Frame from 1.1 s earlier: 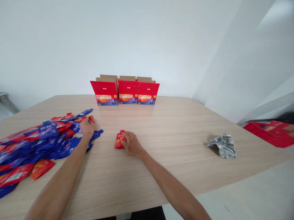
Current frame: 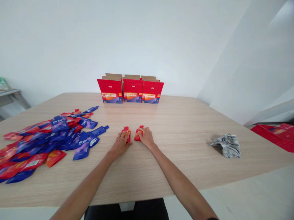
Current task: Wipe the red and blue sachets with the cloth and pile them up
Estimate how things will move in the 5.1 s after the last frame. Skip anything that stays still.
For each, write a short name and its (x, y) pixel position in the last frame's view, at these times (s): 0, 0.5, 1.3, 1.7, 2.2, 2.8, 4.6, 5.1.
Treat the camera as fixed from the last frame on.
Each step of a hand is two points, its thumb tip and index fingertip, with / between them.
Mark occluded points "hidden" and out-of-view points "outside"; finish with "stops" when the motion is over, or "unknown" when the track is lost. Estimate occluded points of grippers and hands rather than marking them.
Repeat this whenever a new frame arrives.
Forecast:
red sachet: (139, 134) (132, 135) stops
red sachet: (56, 158) (56, 158) (55, 157) (55, 162) (72, 155) (136, 127) (140, 135) (140, 135)
red sachet: (33, 163) (33, 163) (33, 163) (33, 163) (33, 163) (33, 163) (33, 163) (42, 161)
left hand: (132, 142)/(131, 133) (132, 142)/(132, 134) (69, 156)/(64, 156) (65, 158)/(46, 161) (83, 158)/(61, 150) (124, 146)/(120, 135) (37, 168)/(12, 165) (41, 163)/(44, 159)
right hand: (139, 132)/(138, 130) (131, 136)/(131, 130) (135, 132)/(136, 126) (135, 132)/(137, 126) (134, 131)/(130, 130) (134, 128)/(137, 135) (140, 132)/(146, 137) (142, 130)/(145, 135)

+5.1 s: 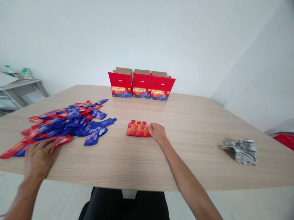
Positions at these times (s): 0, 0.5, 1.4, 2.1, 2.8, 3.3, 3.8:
red sachet: (58, 142) (74, 146) (127, 139) (138, 131) (154, 131) stops
left hand: (58, 144)/(60, 141) (72, 154)/(73, 153) (128, 146)/(130, 153) (131, 148)/(134, 149) (138, 145)/(142, 138) (141, 138)/(147, 134) (141, 138)/(147, 133)
right hand: (149, 126)/(151, 130) (141, 131)/(143, 136) (131, 135)/(132, 140) (139, 124)/(140, 131) (153, 127)/(157, 125) stops

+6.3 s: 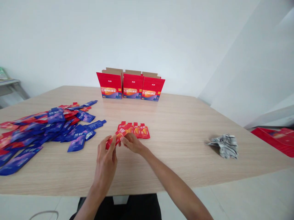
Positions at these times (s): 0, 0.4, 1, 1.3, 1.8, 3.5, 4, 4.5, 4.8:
red sachet: (116, 139) (127, 129) (156, 130) (151, 131) stops
red sachet: hidden hidden hidden hidden hidden hidden (119, 147) (162, 130) (160, 132)
left hand: (114, 147)/(117, 134) (126, 142)/(129, 130) (106, 151)/(102, 137) (105, 152)/(101, 139) (96, 152)/(90, 139) unknown
right hand: (121, 137)/(121, 145) (129, 125)/(128, 132) (159, 128)/(159, 131) (154, 129)/(156, 132) (154, 130)/(155, 133) (152, 122)/(152, 128) (122, 143)/(121, 144) (161, 127)/(161, 130) (162, 130)/(162, 131)

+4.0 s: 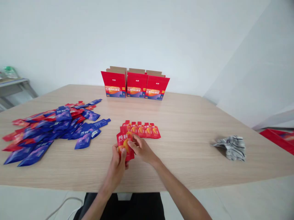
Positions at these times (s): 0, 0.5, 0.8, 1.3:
red sachet: (124, 145) (166, 129) (164, 132) (161, 132)
left hand: (125, 147)/(123, 148) (131, 153)/(127, 144) (131, 155)/(126, 146) (131, 157)/(126, 146)
right hand: (128, 141)/(127, 143) (166, 126)/(165, 129) (167, 129)/(166, 130) (163, 129)/(164, 129)

